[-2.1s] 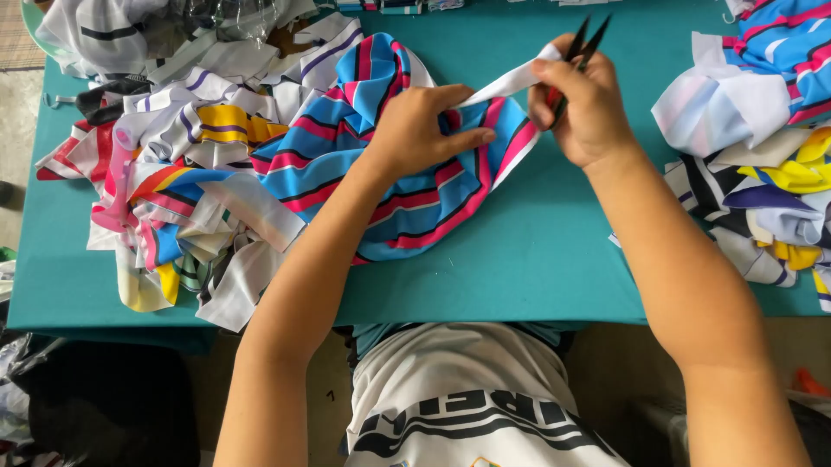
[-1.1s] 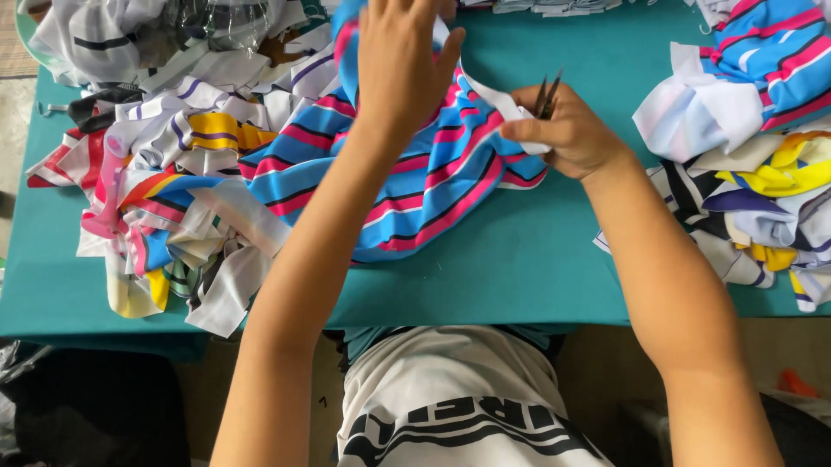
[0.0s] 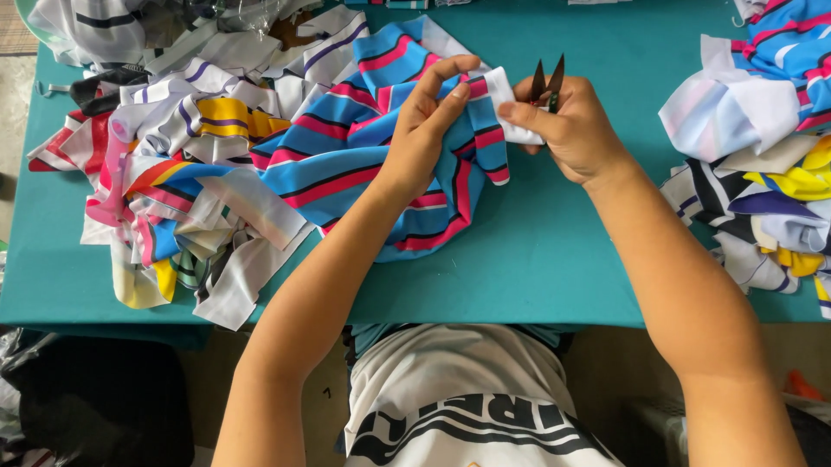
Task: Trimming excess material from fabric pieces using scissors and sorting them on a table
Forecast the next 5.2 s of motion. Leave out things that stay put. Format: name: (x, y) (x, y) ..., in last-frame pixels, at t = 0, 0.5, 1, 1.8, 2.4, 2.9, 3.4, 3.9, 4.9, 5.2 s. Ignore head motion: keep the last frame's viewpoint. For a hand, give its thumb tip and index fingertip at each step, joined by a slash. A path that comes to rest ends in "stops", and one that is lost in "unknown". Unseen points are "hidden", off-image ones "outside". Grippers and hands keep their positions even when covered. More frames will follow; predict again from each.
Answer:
black thread snips: (544, 97) (557, 94) (563, 74) (501, 118) (503, 124) stops
left hand: (465, 91)/(477, 63) (487, 102)/(459, 139) (457, 97)/(486, 90) (456, 94)/(440, 51) (475, 107)/(461, 60) (481, 110)/(460, 55) (481, 110)/(460, 55) (479, 109)/(457, 53) (488, 117)/(467, 57) (492, 120)/(471, 57)
right hand: (499, 109)/(503, 115) (512, 103)/(494, 84) (530, 66)/(519, 80) (506, 93)/(486, 145) (508, 95)/(513, 143) (497, 97)/(520, 141) (498, 96)/(521, 141) (499, 95)/(519, 142) (500, 94)/(524, 142) (501, 94)/(527, 141)

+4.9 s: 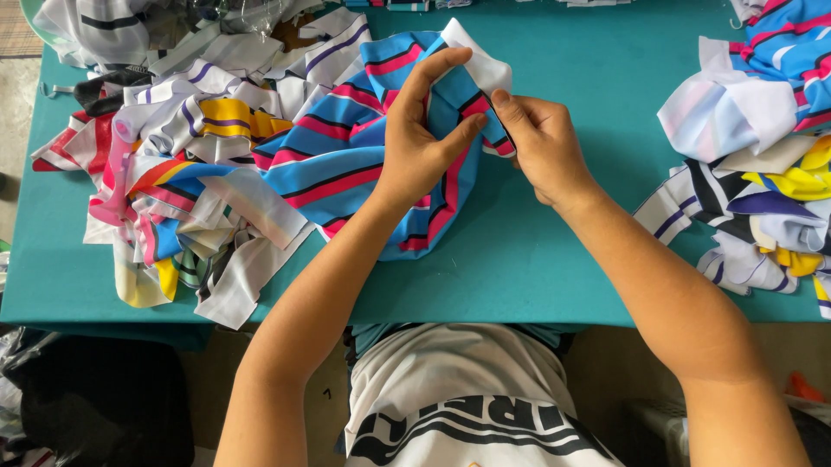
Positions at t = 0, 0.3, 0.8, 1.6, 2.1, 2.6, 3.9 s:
left hand: (485, 115)/(464, 55) (489, 118)/(469, 55) (492, 124)/(474, 57) (494, 130)/(477, 56) (491, 127)/(472, 53) (498, 139)/(487, 62) (500, 152)/(492, 59)

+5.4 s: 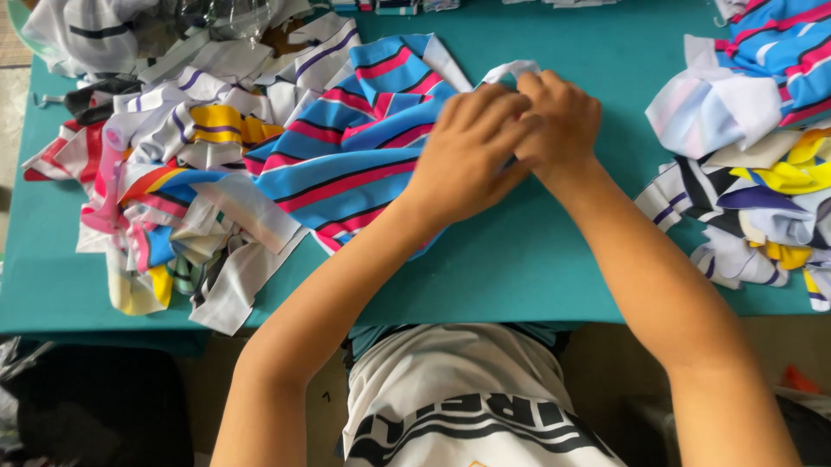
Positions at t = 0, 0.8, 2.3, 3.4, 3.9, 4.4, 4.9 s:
black thread snips: hidden hidden (499, 55) (579, 59) (552, 82) (537, 62) (506, 83)
left hand: (538, 150)/(535, 114) (531, 87)/(514, 89) (452, 58)/(444, 42) (483, 85)/(467, 111) (472, 104)/(478, 70) (452, 66)/(473, 22) (461, 87)/(471, 51)
right hand: (518, 109)/(525, 98) (452, 61)/(479, 56) (465, 83)/(505, 74) (538, 56)/(517, 70) (516, 67)/(509, 105) (527, 68)/(512, 49) (506, 78)/(502, 84)

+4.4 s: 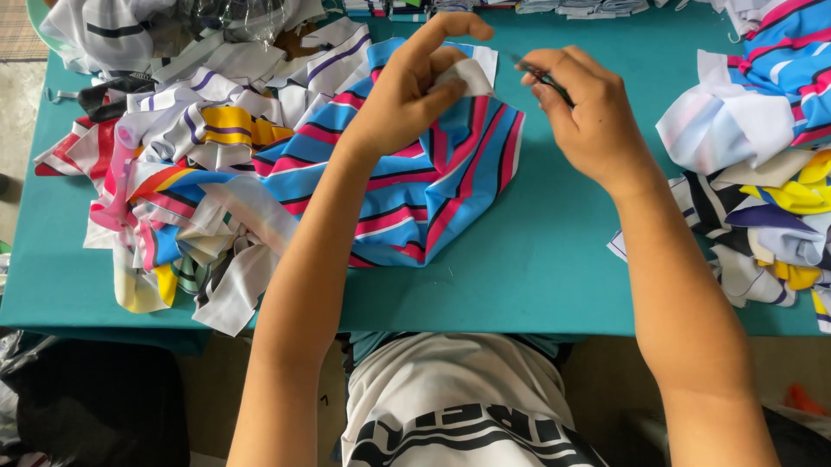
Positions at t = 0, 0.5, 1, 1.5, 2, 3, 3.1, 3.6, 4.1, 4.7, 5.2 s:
black thread snips: (548, 82) (516, 101) (518, 99) (531, 108) (531, 109) (527, 107) stops
left hand: (463, 84)/(486, 43) (471, 105)/(483, 71) (481, 118)/(497, 77) (491, 123)/(504, 82) (486, 119)/(505, 75) (488, 117)/(506, 72) (488, 119)/(509, 73) (489, 122)/(512, 76) stops
right hand: (538, 87)/(524, 68) (517, 97)/(512, 101) (509, 97)/(516, 102) (502, 99)/(511, 121) (502, 99)/(511, 122) (500, 96)/(513, 120) (499, 97)/(515, 123) (497, 98)/(529, 130) stops

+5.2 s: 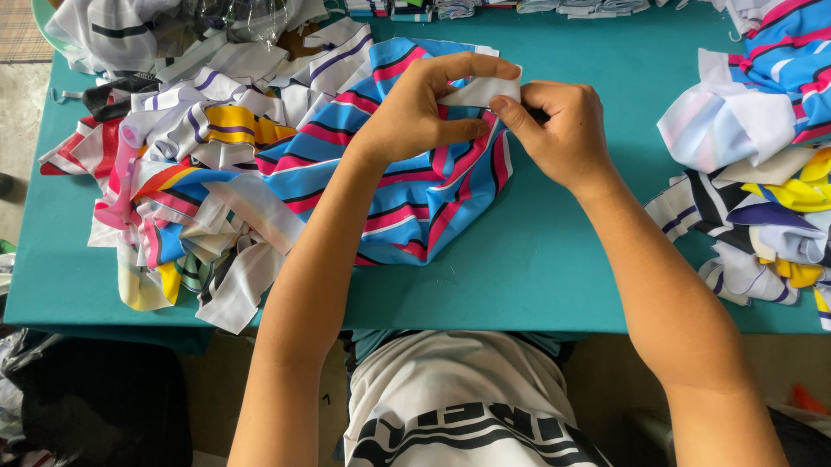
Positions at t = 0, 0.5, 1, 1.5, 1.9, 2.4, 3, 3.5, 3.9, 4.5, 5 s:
black thread snips: (526, 112) (526, 111) (524, 112) (523, 113) (528, 111) (524, 118) (559, 122) (555, 96) (548, 95) (541, 103) (527, 112)
left hand: (494, 124)/(516, 76) (493, 125)/(516, 74) (496, 127)/(519, 76) (498, 135)/(525, 81) (495, 131)/(522, 74) (481, 123)/(500, 54) (482, 165)/(458, 158) (492, 156)/(482, 118) (490, 136)/(510, 85) (491, 126)/(505, 98) (492, 133)/(510, 96)
right hand: (494, 100)/(532, 133) (494, 99)/(533, 133) (492, 101)/(523, 132) (489, 105)/(518, 131) (503, 101)/(531, 133) (494, 140)/(490, 132) (520, 144)/(495, 110) (531, 107)/(529, 120) (518, 109)/(520, 116) (548, 78)/(551, 115) (516, 103)/(526, 119)

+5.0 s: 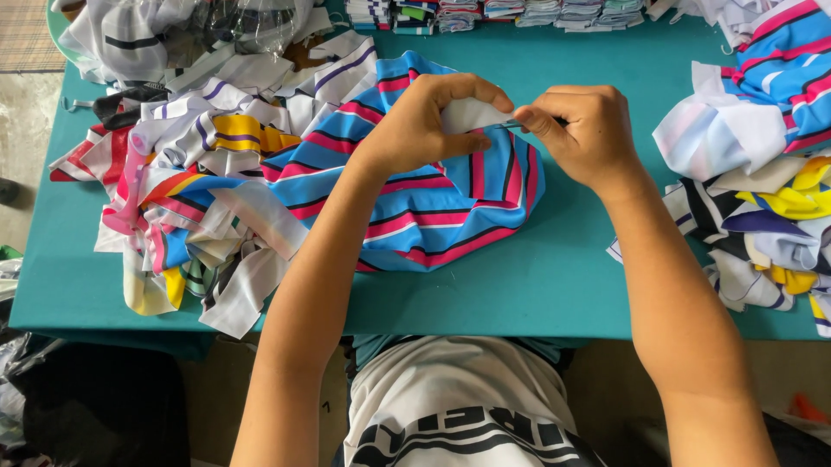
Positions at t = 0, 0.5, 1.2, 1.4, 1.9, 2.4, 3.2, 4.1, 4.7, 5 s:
black thread snips: (527, 123) (527, 126) (525, 128) (525, 128) (524, 128) (523, 129) (536, 127) (590, 77) (602, 74) (589, 95)
left hand: (493, 143)/(510, 108) (494, 153)/(512, 114) (491, 157)/(515, 115) (490, 158)/(515, 113) (489, 158)/(515, 114) (488, 160)/(516, 116) (488, 152)/(511, 107) (477, 123)/(478, 94) (407, 105)/(406, 80) (505, 134)/(497, 107)
right hand: (516, 115)/(525, 129) (504, 118)/(539, 141) (501, 119)/(540, 145) (501, 117)/(538, 143) (500, 119)/(538, 142) (497, 120)/(537, 144) (498, 148)/(506, 135) (548, 79)/(547, 73) (557, 79)/(559, 78) (539, 98)/(534, 84)

